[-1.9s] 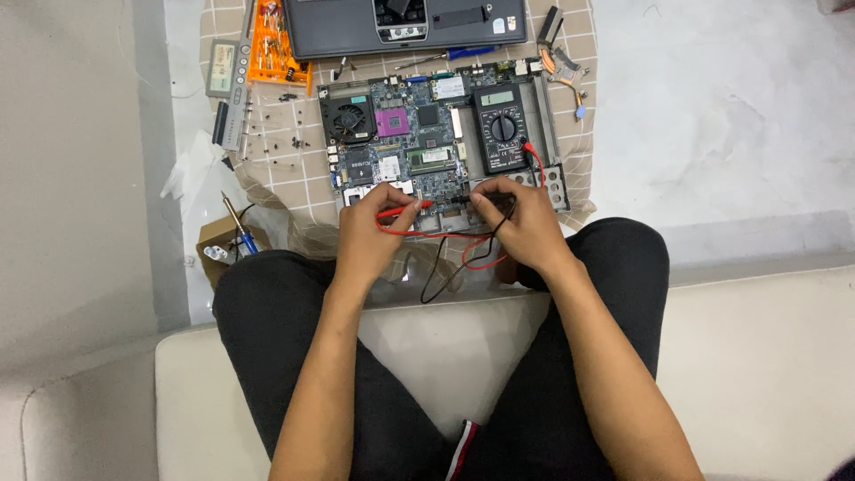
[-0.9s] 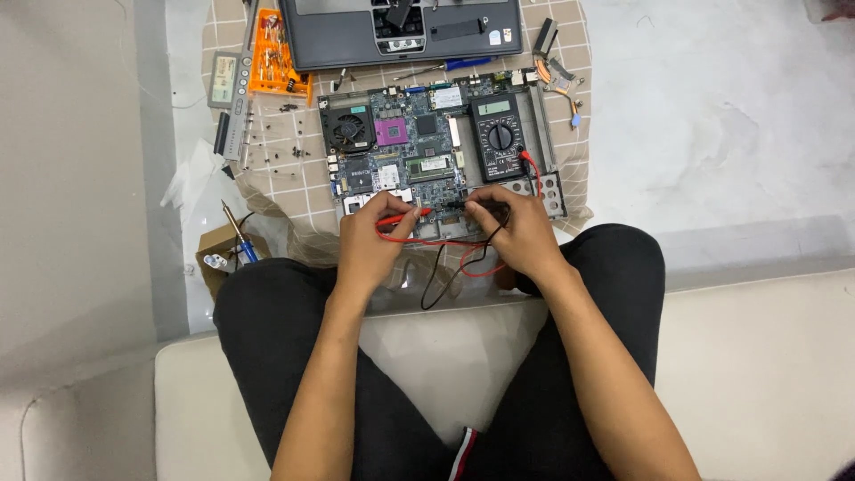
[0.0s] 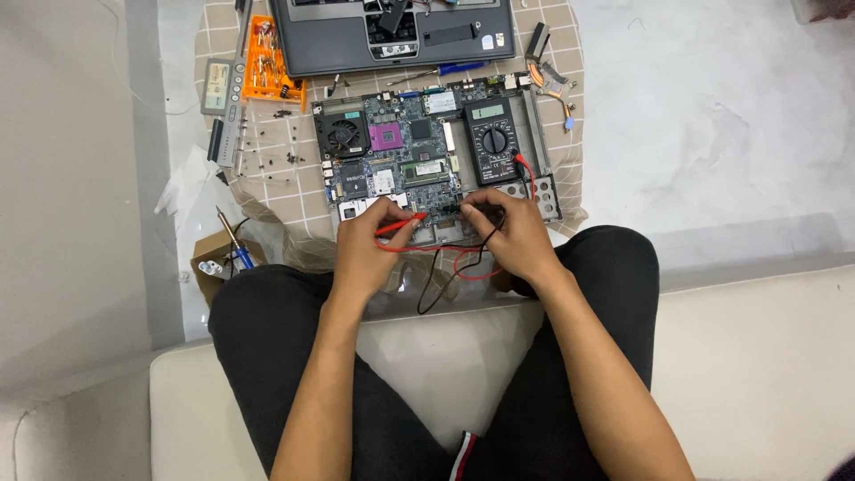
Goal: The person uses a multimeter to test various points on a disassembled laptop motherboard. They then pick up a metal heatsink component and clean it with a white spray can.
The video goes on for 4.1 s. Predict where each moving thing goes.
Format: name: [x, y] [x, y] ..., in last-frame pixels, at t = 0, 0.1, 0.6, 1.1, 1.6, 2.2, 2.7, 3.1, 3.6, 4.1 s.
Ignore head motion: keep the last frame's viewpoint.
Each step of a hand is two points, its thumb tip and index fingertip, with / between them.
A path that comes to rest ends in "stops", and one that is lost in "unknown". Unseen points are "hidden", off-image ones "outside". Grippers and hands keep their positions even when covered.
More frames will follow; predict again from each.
left hand: [417, 222]/[410, 217] [418, 223]/[410, 219] [419, 225]/[410, 222] [419, 223]/[409, 222] [420, 224]/[410, 219] [420, 223]/[411, 217] [420, 222]/[412, 216] [419, 224]/[410, 218] [424, 232]/[423, 225] [401, 219]/[388, 211]

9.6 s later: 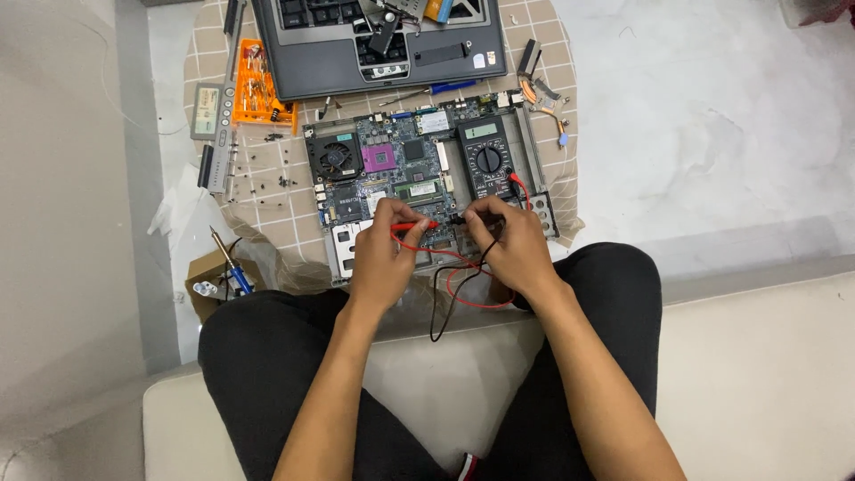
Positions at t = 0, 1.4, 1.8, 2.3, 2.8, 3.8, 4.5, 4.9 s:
left hand: [424, 223]/[412, 217] [442, 224]/[443, 215] [443, 224]/[444, 215] [441, 223]/[442, 214] [444, 222]/[443, 215] [443, 223]/[443, 216] [443, 222]/[442, 216] [442, 221]/[439, 208]

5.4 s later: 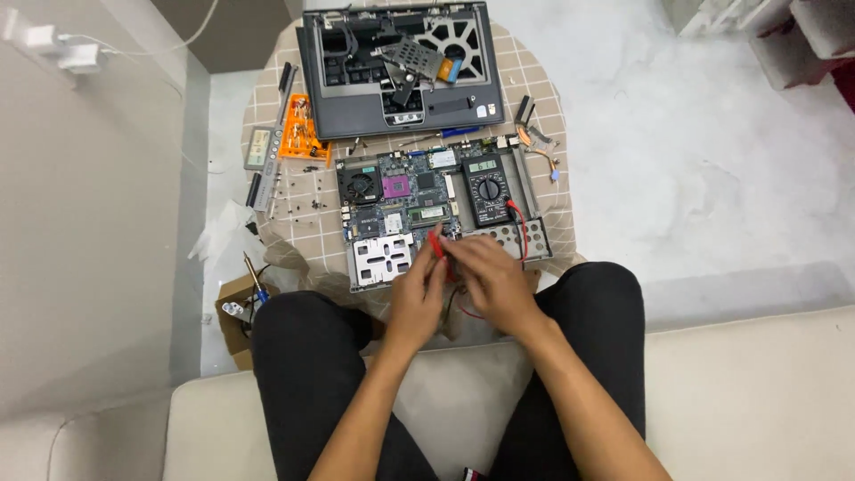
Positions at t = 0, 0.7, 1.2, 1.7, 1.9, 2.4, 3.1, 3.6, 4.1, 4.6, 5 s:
black digital multimeter: [489, 190] [489, 190] [487, 187] [544, 132] [607, 46] [518, 80] [511, 62] stops
red multimeter probe: [437, 249] [413, 308] [392, 201] [476, 17] outside outside outside [606, 143] hidden hidden hidden
black multimeter probe: [451, 251] [421, 285] [383, 178] outside outside outside [636, 3] hidden hidden hidden hidden
left hand: [444, 265]/[445, 232] [429, 304]/[413, 274] [401, 186]/[395, 177] outside outside outside [603, 21]/outside [393, 192]/[398, 178] [343, 199]/[344, 183] [353, 218]/[338, 199] [348, 226]/[338, 205]
right hand: [459, 262]/[440, 242] [501, 296]/[493, 268] [486, 218]/[516, 188] [521, 148]/[547, 139] [570, 64]/[600, 47] [525, 65]/[532, 62] [621, 9]/[615, 10] [618, 122]/[618, 125] [597, 114]/[593, 120] [508, 168]/[504, 159] [513, 208]/[526, 188]

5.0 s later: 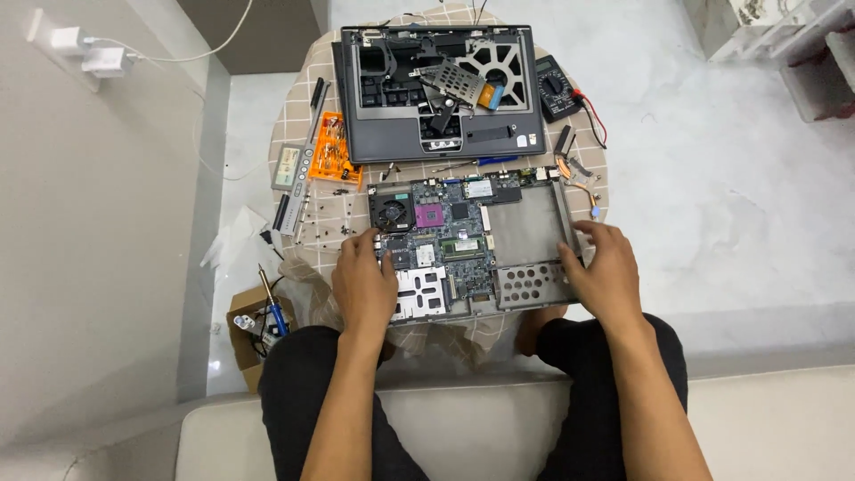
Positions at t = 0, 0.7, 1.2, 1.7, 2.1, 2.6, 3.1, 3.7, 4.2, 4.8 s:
left hand: [384, 256]/[375, 233] [384, 258]/[367, 237] [384, 264]/[367, 243] [384, 255]/[367, 234] [386, 255]/[368, 232] [385, 256]/[367, 234] [386, 256]/[367, 234] [358, 173]/[346, 155] [377, 134]/[361, 116] [454, 126]/[445, 106]
right hand: [560, 247]/[574, 226] [571, 249]/[584, 233] [572, 256]/[583, 245] [569, 248]/[582, 238] [568, 247]/[581, 236] [566, 245]/[581, 235] [564, 244]/[580, 233] [560, 178]/[570, 163] [518, 121]/[526, 99] [489, 115]/[504, 70]

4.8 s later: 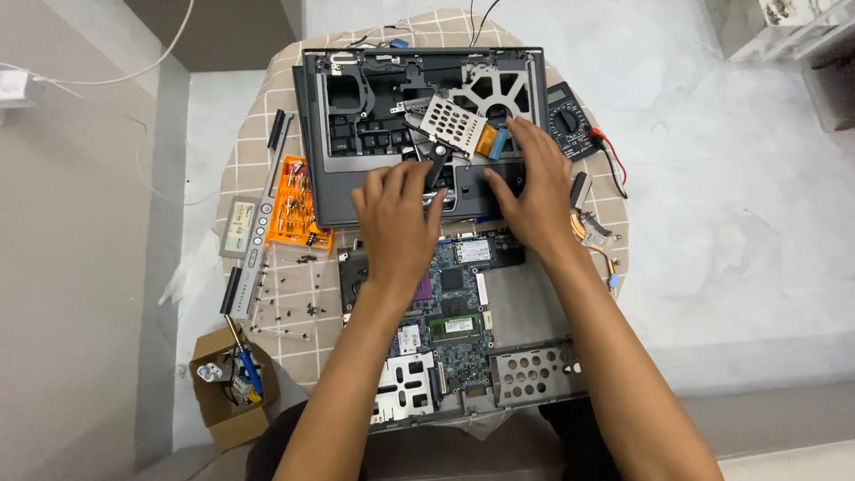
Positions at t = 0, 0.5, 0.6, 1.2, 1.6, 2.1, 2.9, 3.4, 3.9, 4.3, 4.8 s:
perforated metal component with orange ribbon cable: [460, 127] [461, 121] [468, 118] [446, 204] [440, 338] [437, 365] [458, 309] [452, 297] [450, 299] [450, 297] [463, 291]
left hand: [442, 191]/[430, 168] [429, 191]/[430, 175] [428, 192]/[429, 175] [433, 235]/[430, 219] [430, 380]/[424, 355] [417, 396]/[421, 385] [457, 355]/[440, 319] [441, 332]/[431, 300] [431, 327]/[425, 298] [437, 333]/[422, 298] [381, 367]/[378, 329]
right hand: [487, 175]/[506, 123] [495, 150]/[488, 140] [511, 137]/[501, 126] [510, 233]/[494, 223] [485, 360]/[475, 341] [475, 389]/[467, 384] [486, 319]/[466, 321] [465, 323]/[458, 314] [475, 320]/[456, 316] [481, 315]/[457, 314] [488, 317]/[470, 308]

